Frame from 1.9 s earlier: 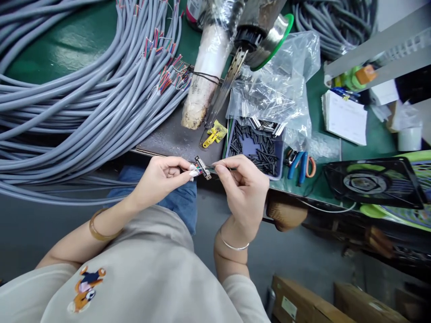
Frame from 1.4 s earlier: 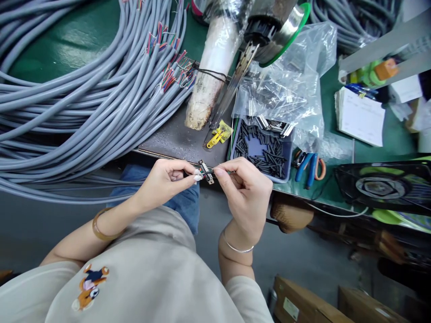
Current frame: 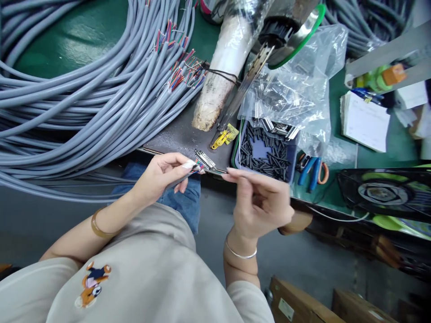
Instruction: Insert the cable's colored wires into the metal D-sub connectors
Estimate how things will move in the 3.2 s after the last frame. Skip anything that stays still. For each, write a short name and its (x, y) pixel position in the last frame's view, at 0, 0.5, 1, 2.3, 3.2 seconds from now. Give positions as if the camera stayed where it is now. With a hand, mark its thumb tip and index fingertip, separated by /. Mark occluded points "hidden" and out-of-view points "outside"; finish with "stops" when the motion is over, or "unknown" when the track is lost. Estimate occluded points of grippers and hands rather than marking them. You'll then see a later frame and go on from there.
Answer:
gray cable with D-sub connector attached: (204, 161) (204, 152) (209, 142) (210, 143) (204, 157)
thin solder wire: (240, 148) (236, 136) (237, 123) (233, 129) (252, 145)
left hand: (198, 166)/(191, 171) (203, 165)/(198, 165) (201, 153)/(198, 156) (205, 154)/(201, 157) (204, 162)/(193, 164)
right hand: (240, 177)/(245, 172) (212, 167)/(212, 171) (215, 159)/(216, 165) (213, 156)/(216, 164) (253, 176)/(276, 167)

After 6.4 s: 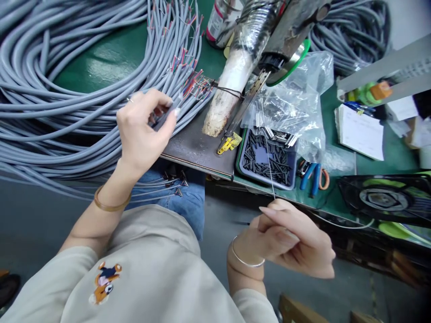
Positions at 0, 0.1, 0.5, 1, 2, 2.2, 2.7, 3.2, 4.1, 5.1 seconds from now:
gray cable with colored wire ends: (174, 107) (190, 150) (195, 184) (211, 174) (210, 172) (209, 171) (214, 172) (194, 172) (206, 175) (208, 175)
thin solder wire: (270, 169) (270, 168) (269, 168) (258, 151) (243, 145) (243, 144) (254, 154) (241, 152) (240, 149) (236, 146)
left hand: (175, 115)/(171, 115) (191, 159)/(191, 160) (206, 192)/(194, 189) (214, 175)/(208, 186) (218, 182)/(210, 174) (218, 179)/(208, 171) (212, 174)/(213, 175) (201, 172)/(191, 182) (216, 184)/(206, 181) (220, 183)/(206, 182)
right hand: (272, 225)/(245, 194) (272, 223)/(252, 196) (276, 197)/(265, 187) (233, 171)/(226, 162) (217, 172)/(215, 175) (217, 172)/(216, 176) (271, 177)/(259, 177) (220, 174)/(214, 174) (211, 176)/(210, 179) (210, 172)/(211, 177)

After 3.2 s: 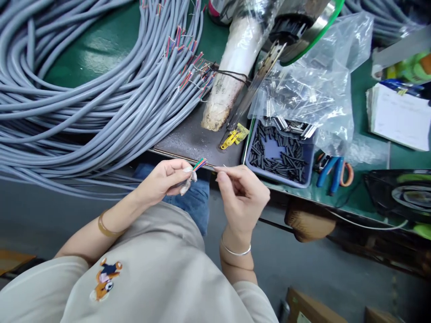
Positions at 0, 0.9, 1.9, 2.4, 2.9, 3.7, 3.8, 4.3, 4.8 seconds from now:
gray cable with colored wire ends: (192, 170) (206, 174) (207, 174) (207, 173) (209, 178) (210, 181) (209, 181) (211, 178) (206, 174)
thin solder wire: (244, 148) (244, 144) (239, 141) (241, 141) (243, 142) (249, 147) (250, 147) (240, 142) (244, 146)
left hand: (199, 172)/(190, 181) (215, 184)/(206, 180) (220, 183)/(206, 181) (219, 183)/(206, 180) (219, 186)/(209, 186) (215, 184)/(212, 187) (212, 182)/(209, 188) (216, 182)/(210, 183) (214, 177)/(204, 180)
right hand: (221, 172)/(214, 172) (211, 174)/(210, 178) (209, 171)/(211, 176) (211, 171)/(209, 176) (213, 174)/(211, 179) (219, 181)/(213, 180) (219, 181)/(210, 181) (215, 176)/(213, 181) (214, 178)/(213, 187)

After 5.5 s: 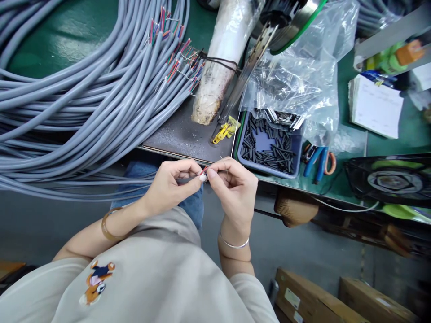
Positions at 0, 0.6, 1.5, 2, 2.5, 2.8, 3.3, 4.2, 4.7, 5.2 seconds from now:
gray cable with colored wire ends: (201, 175) (198, 176) (184, 174) (185, 158) (193, 157) (196, 161) (198, 162) (199, 155) (202, 150) (203, 156)
metal D-sub connector: hidden hidden hidden (274, 113) (245, 181) (229, 168) (224, 157) (217, 151) (215, 148) (219, 151)
thin solder wire: (236, 138) (244, 147) hidden hidden (261, 142) (248, 136) (244, 129) (237, 135) hidden hidden
left hand: (209, 177)/(200, 183) (205, 179)/(197, 188) (193, 179)/(178, 178) (194, 161)/(181, 163) (202, 159)/(194, 162) (208, 164)/(196, 162) (212, 165)/(197, 164) (207, 159)/(198, 159) (211, 154)/(199, 155) (213, 157)/(205, 163)
right hand: (207, 170)/(205, 176) (246, 173)/(253, 165) (269, 114)/(266, 115) (274, 120)/(271, 123) (250, 188)/(261, 202) (238, 170)/(246, 182) (236, 159)/(243, 171) (224, 165)/(222, 166) (220, 161)/(224, 167) (224, 161)/(229, 166)

